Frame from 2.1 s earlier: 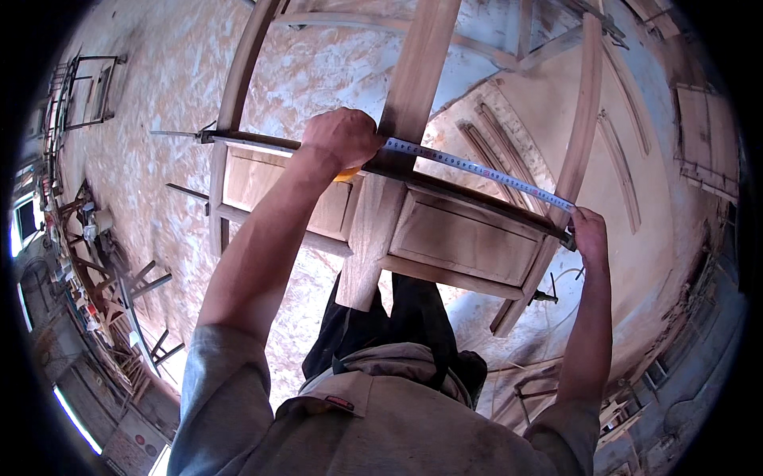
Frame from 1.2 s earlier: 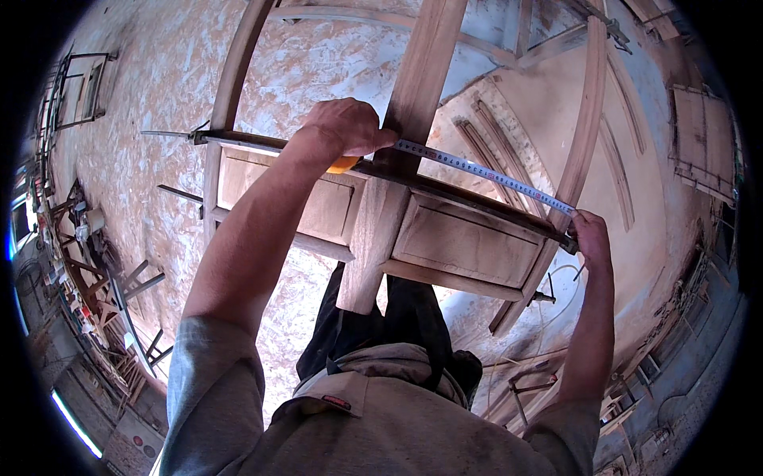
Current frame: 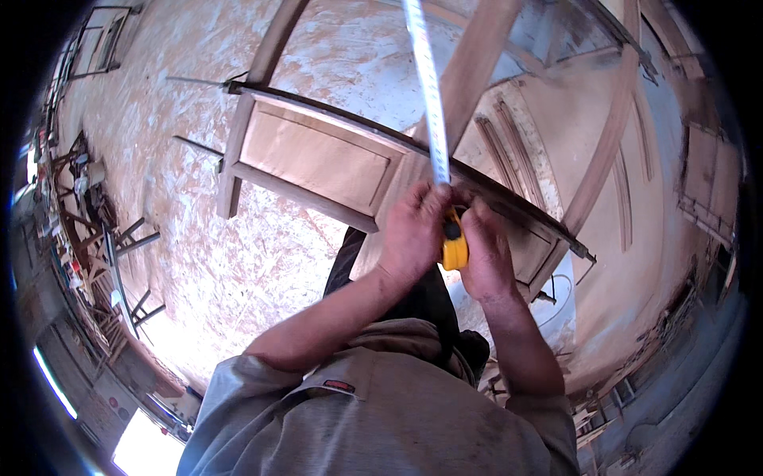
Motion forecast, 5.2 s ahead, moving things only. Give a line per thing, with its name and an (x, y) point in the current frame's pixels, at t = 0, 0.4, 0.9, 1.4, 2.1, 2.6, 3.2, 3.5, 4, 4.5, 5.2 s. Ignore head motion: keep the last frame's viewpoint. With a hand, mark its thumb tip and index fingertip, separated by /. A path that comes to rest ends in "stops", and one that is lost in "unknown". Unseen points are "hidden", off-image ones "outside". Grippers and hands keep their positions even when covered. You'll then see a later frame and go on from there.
yellow tape measure: (453, 246) (464, 285) (524, 211) (519, 209) (516, 208) (513, 209) (558, 151) (583, 69) (590, 40) (583, 35) (575, 47)
left hand: (446, 188)/(455, 190) (436, 182)/(446, 186) (387, 202)/(399, 205) (306, 271)/(315, 269) (294, 271)/(306, 271) (283, 274)/(292, 274) (259, 284)/(264, 285) (278, 302)/(281, 304) (285, 310)/(290, 309) (282, 311)/(286, 308) (275, 276)/(277, 272)
right hand: (467, 211)/(451, 194) (467, 247)/(465, 257) (509, 165)/(517, 181) (503, 167)/(512, 180) (498, 168)/(509, 183) (492, 170)/(503, 180) (539, 111)/(540, 118) (571, 33)/(570, 39) (582, 12)/(586, 18) (576, 12)/(580, 16) (565, 18)/(563, 21)

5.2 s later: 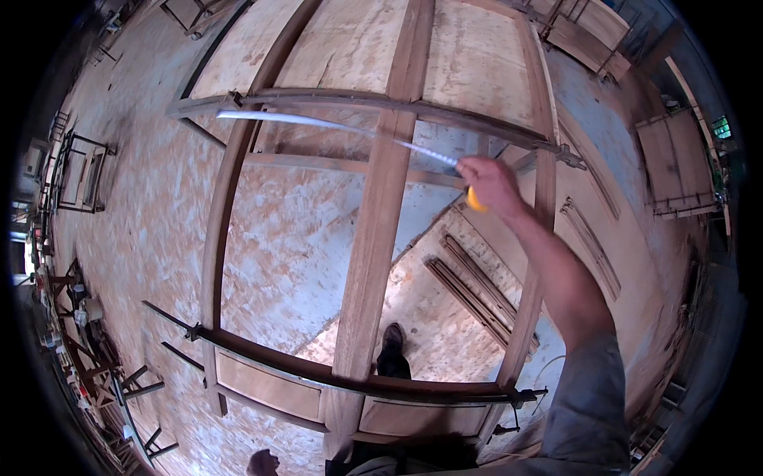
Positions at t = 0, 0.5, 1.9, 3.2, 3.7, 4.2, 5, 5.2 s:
yellow tape measure: (477, 199) (388, 327) (378, 144) (358, 131) (389, 338) outside (349, 468) (352, 466)
left hand: (267, 456)/(268, 451) (404, 291)/(398, 277) (401, 134)/(388, 134) (381, 124)/(371, 121) (423, 302)/(416, 304) (325, 453)/(332, 448) (347, 449)/(325, 429) (346, 448)/(326, 429)
right hand: (459, 168)/(460, 169) (399, 281)/(389, 282) (552, 167)/(549, 168) (556, 164)/(553, 166) (554, 242)/(540, 244) (396, 454)/(390, 457) (499, 444)/(496, 440) (490, 440)/(485, 437)

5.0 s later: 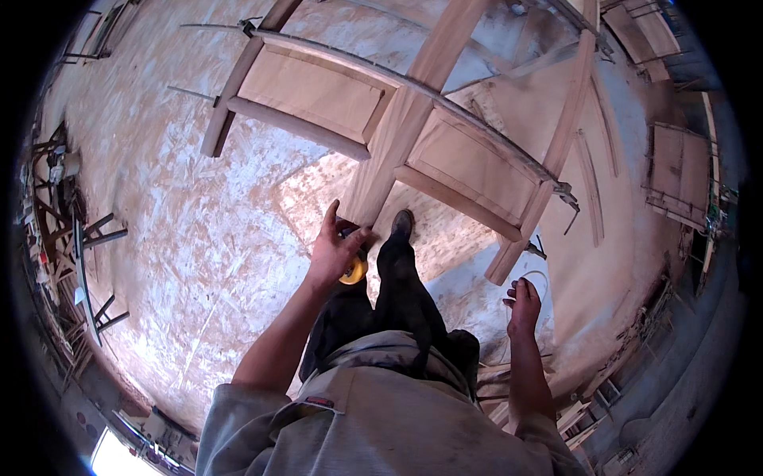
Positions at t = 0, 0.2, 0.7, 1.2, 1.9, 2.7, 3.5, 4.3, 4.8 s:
yellow tape measure: (352, 269) (359, 263) (364, 259) (363, 260) (367, 263) (365, 272) (339, 308) (351, 351) (355, 365)
left hand: (361, 229)/(335, 204) (364, 223)/(338, 203) (364, 219)/(340, 202) (345, 218)/(353, 216) (358, 220)/(362, 230) (358, 227)/(363, 226) (333, 273)/(329, 263) (349, 323)/(340, 314) (346, 342)/(341, 335)
right hand: (521, 279)/(515, 277) (512, 272)/(504, 272) (510, 266)/(501, 270) (516, 264)/(505, 268) (517, 262)/(506, 267) (513, 273)/(502, 280) (515, 276)/(508, 276) (525, 254)/(521, 249) (465, 256)/(468, 243)

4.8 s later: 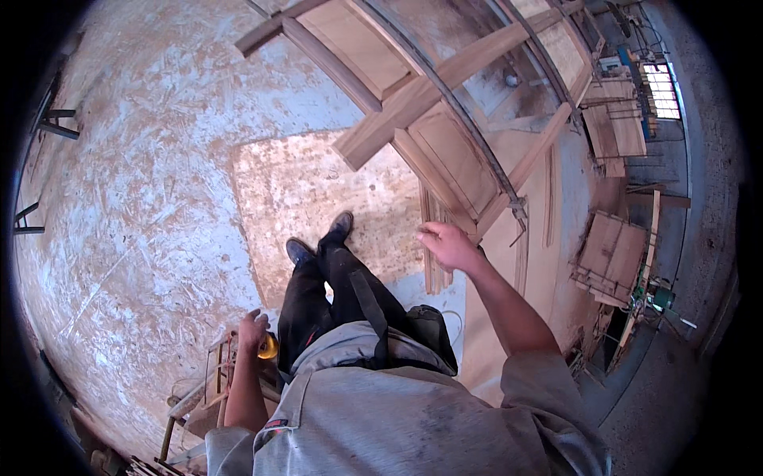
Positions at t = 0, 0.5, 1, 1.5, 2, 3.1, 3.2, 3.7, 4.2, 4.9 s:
yellow tape measure: (267, 346) (255, 346) hidden hidden hidden hidden hidden hidden hidden outside
left hand: (264, 317)/(258, 310) (249, 320)/(244, 313) (242, 326)/(243, 322) (202, 263)/(203, 262) (176, 213)/(179, 214) (110, 96)/(109, 102) (114, 66)/(113, 71) outside outside outside
right hand: (424, 234)/(426, 227) (388, 255)/(392, 247) (370, 229)/(374, 227) (348, 163)/(353, 166) (314, 132)/(323, 137) outside outside outside outside outside

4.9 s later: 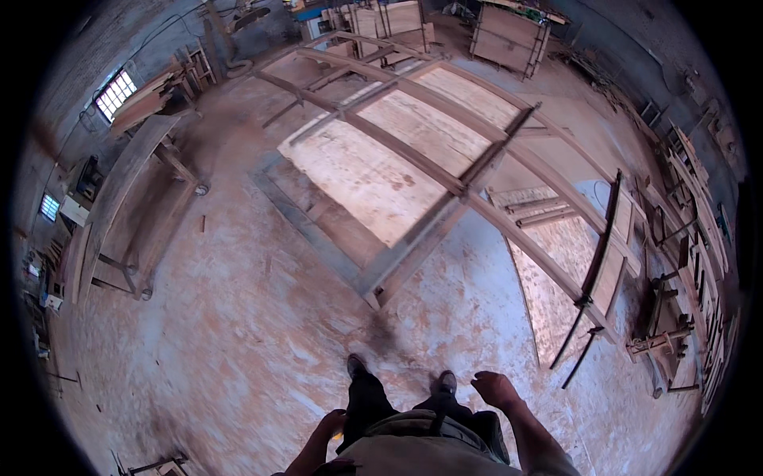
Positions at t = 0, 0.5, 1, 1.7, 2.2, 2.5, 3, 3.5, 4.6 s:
yellow tape measure: (337, 431) (276, 386) (247, 338) (219, 273) (193, 225) (194, 186) (233, 128) (263, 95) (283, 79)
left hand: (347, 421)/(344, 412) (280, 380)/(281, 377) (295, 326)/(297, 321) (222, 271)/(225, 271) (201, 219)/(201, 222) (205, 178)/(202, 184) (246, 124)/(248, 128) (277, 95)/(279, 99) (298, 80)/(297, 85)
right hand: (470, 385)/(472, 382) (436, 368)/(442, 366) (414, 331)/(417, 329) (314, 275)/(321, 279) (246, 206)/(253, 211) (246, 179)/(250, 185) (266, 147)/(271, 153) (250, 146)/(251, 155) (251, 131)/(250, 141)

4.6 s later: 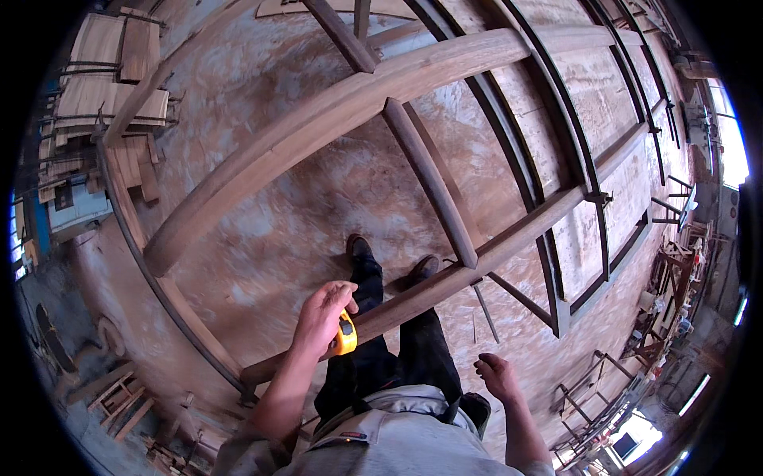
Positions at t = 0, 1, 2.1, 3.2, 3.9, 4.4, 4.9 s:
yellow tape measure: (343, 336) (418, 244) (415, 288) (421, 270) (420, 275) (421, 275) (429, 295)
left hand: (348, 290)/(354, 289) (443, 191)/(435, 203) (460, 265)/(436, 263) (456, 228)/(436, 239) (453, 228)/(429, 240) (452, 227)/(431, 238) (469, 269)/(445, 264)

